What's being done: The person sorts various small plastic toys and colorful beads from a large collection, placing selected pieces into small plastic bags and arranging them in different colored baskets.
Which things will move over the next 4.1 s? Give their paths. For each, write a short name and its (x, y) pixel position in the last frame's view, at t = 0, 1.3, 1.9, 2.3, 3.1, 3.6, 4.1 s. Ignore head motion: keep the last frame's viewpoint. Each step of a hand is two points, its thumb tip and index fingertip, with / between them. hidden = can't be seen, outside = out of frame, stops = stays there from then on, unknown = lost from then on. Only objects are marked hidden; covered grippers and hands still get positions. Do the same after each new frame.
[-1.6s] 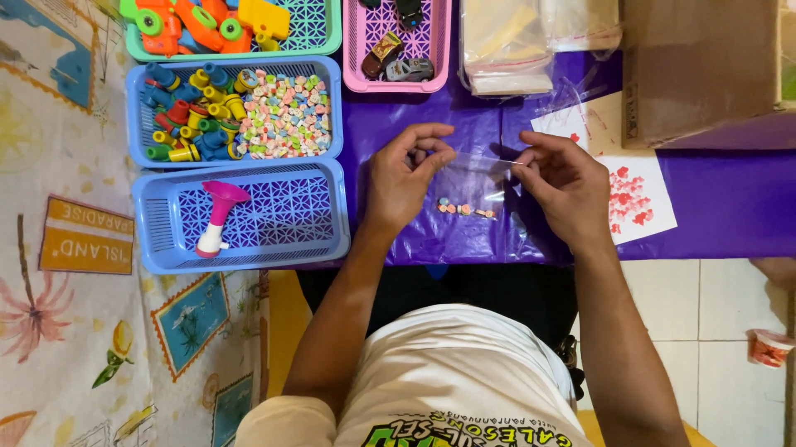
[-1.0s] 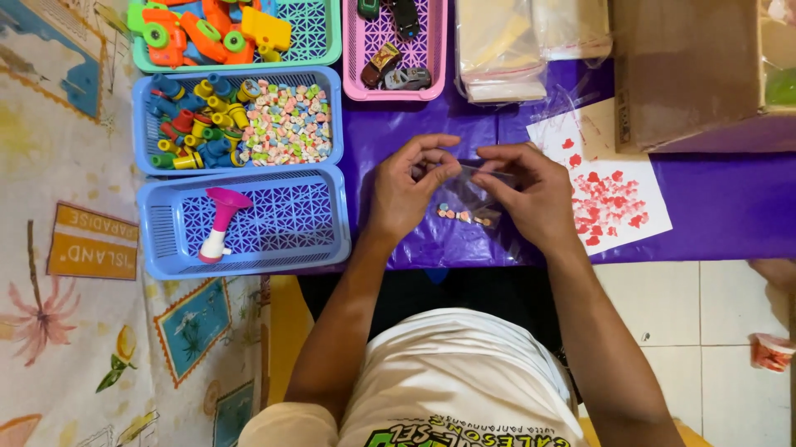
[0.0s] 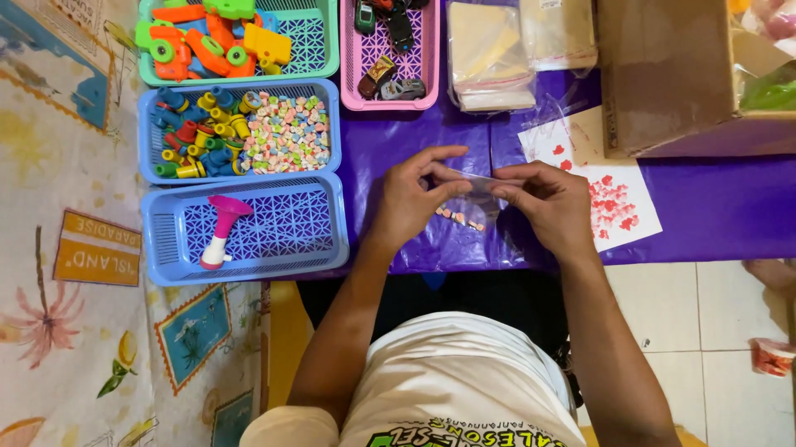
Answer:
small clear bag with beads: (468, 202) (471, 191) (477, 189) (505, 203) (581, 214) outside hidden
left hand: (473, 189)/(466, 152) (457, 173)/(439, 132) (458, 179)/(446, 132) (486, 175)/(484, 140) (506, 213)/(509, 194) (505, 249)/(522, 206) (503, 243)/(514, 207)
right hand: (494, 192)/(499, 170) (508, 187)/(507, 187) (523, 182)/(524, 180) (516, 219)/(518, 205) (598, 230)/(608, 200) outside (560, 91)/(530, 75)

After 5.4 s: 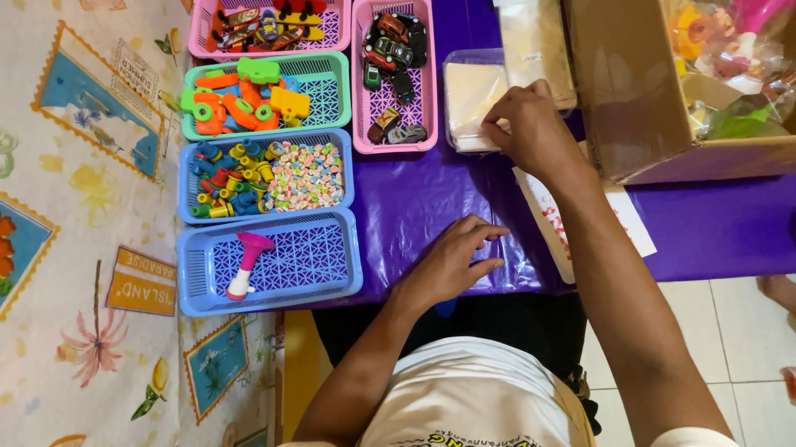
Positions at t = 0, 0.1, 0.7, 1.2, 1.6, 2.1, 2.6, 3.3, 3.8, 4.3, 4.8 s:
empty clear plastic bag: hidden hidden (486, 114) (507, 129) (487, 210) (460, 239) (450, 235) (451, 244) (456, 232) (451, 227) (435, 231)
left hand: (500, 265)/(510, 234) (500, 264)/(509, 234) (499, 264)/(508, 234) (501, 252)/(491, 201) (461, 223)/(457, 192) (448, 255)/(428, 220) (424, 249)/(420, 218) (443, 253)/(446, 226) (433, 248)/(441, 216) (437, 244)/(436, 228) (395, 238)/(380, 222)
right hand: (482, 132)/(489, 129) (485, 125)/(488, 126) (486, 109)/(491, 111) (547, 95)/(541, 104) (525, 187)/(514, 191) (489, 237)/(491, 218) (472, 258)/(475, 231) (471, 263)/(475, 244) (487, 239)/(478, 236) (497, 240)/(476, 233) (493, 207)/(472, 212)

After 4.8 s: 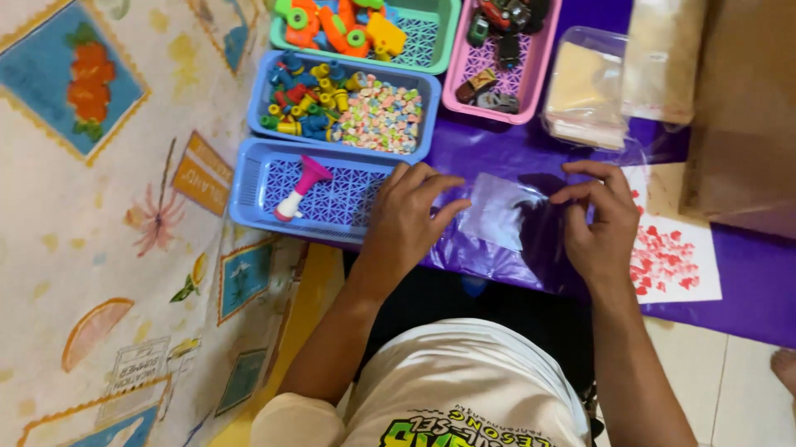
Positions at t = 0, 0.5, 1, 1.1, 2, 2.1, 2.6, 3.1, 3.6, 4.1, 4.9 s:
yellow toy stamp: hidden hidden hidden hidden hidden (340, 84) (443, 181) (539, 251) (541, 288) (538, 283) (515, 251)
small yellow stamp cap: hidden hidden hidden hidden hidden hidden (471, 191) (549, 254) (559, 284) (540, 255) (517, 263)
left hand: (472, 203)/(463, 183) (353, 181)/(344, 192) (287, 148)/(280, 123) (279, 143)/(279, 127) (315, 125)/(321, 109) (315, 127)/(315, 105) (434, 195)/(435, 154) (546, 262)/(555, 235) (556, 304)/(559, 280) (534, 293)/(538, 264) (517, 259)/(519, 234)
right hand: (579, 202)/(556, 201) (430, 155)/(427, 164) (361, 161)/(356, 149) (362, 164)/(345, 135) (354, 76)/(353, 74) (350, 84)/(340, 72) (471, 187)/(460, 165) (544, 260)/(557, 237) (560, 298)/(569, 275) (553, 272)/(558, 252) (545, 262)/(551, 249)

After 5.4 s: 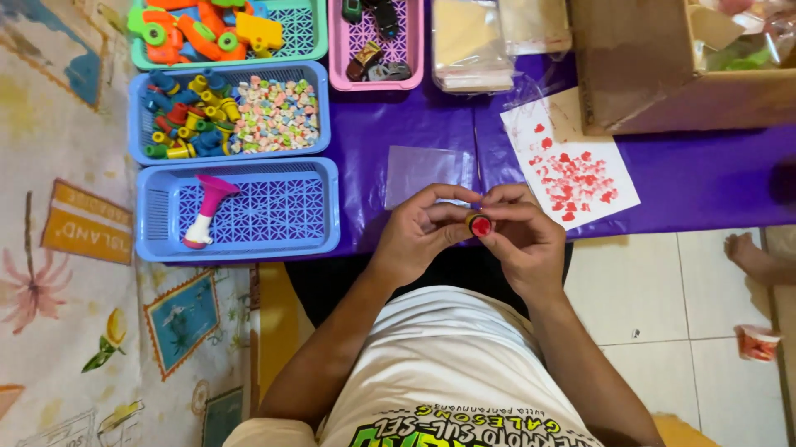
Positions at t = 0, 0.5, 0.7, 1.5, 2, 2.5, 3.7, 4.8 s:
yellow toy stamp: (480, 225) (611, 194) (650, 198) (597, 208) (653, 200) (629, 194) (606, 150) (563, 155)
white paper with red stamp marks: (568, 159) (568, 159) (568, 159) (568, 159) (568, 159) (568, 159) (568, 159) (544, 169)
left hand: (477, 232)/(477, 196) (526, 215)/(544, 176) (560, 203)/(553, 187) (558, 224)/(564, 175) (563, 222)/(568, 174) (564, 222)/(567, 174) (564, 223)/(569, 173) (538, 225)/(547, 180)
right hand: (479, 230)/(483, 205) (606, 199)/(619, 186) (655, 198)/(663, 177) (600, 206)/(601, 198) (660, 203)/(649, 192) (633, 199)/(636, 183) (605, 152)/(614, 138) (567, 159)/(571, 145)

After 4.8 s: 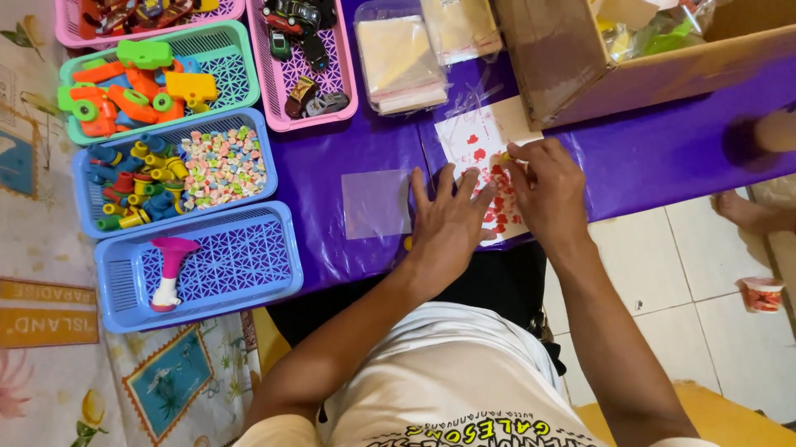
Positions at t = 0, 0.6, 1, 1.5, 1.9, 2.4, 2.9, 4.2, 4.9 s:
yellow toy stamp: (504, 160) (512, 152) (539, 140) (535, 145) (527, 152) (484, 143) (507, 135) (480, 134) (477, 229)
left hand: (491, 233)/(492, 188) (489, 234)/(492, 189) (490, 234)/(491, 189) (490, 234)/(492, 190) (489, 238)/(490, 190) (491, 233)/(485, 190) (489, 232)/(485, 188) (489, 234)/(482, 196) (467, 232)/(464, 191)
right hand: (509, 162)/(508, 150) (514, 157)/(516, 146) (542, 140)/(545, 127) (532, 149)/(540, 133) (527, 155)/(539, 139) (488, 146)/(491, 137) (510, 140)/(518, 126) (481, 138)/(481, 120) (479, 232)/(477, 222)

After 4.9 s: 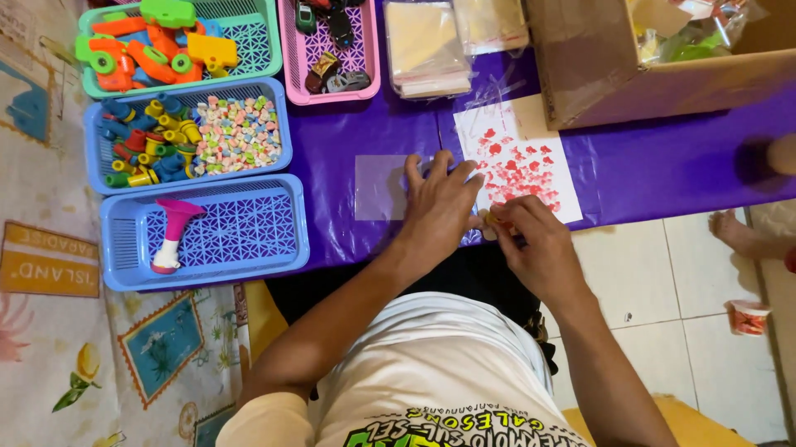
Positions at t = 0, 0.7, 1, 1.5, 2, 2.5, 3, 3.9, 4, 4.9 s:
yellow toy stamp: (490, 220) (533, 189) (495, 199) (467, 201) (450, 210) (439, 226) (439, 231) (437, 232) (432, 231) (421, 235)
small yellow stamp cap: (419, 230) (419, 230) (419, 230) (419, 230) (418, 237) (416, 235) (425, 233) (432, 232) (444, 227) (431, 236)
left hand: (478, 224)/(480, 182) (444, 174)/(460, 169) (429, 208)/(410, 197) (425, 248)/(419, 205) (421, 255)/(409, 230) (414, 245)/(411, 228) (427, 245)/(421, 221) (429, 238)/(425, 218) (430, 242)/(421, 211) (421, 230)/(408, 189)
right hand: (491, 223)/(491, 213) (538, 195)/(525, 181) (506, 200)/(496, 187) (474, 207)/(477, 192) (459, 213)/(459, 198) (444, 230)/(442, 209) (448, 238)/(451, 219) (440, 241)/(449, 223) (442, 234)/(448, 218) (432, 231)/(435, 225)

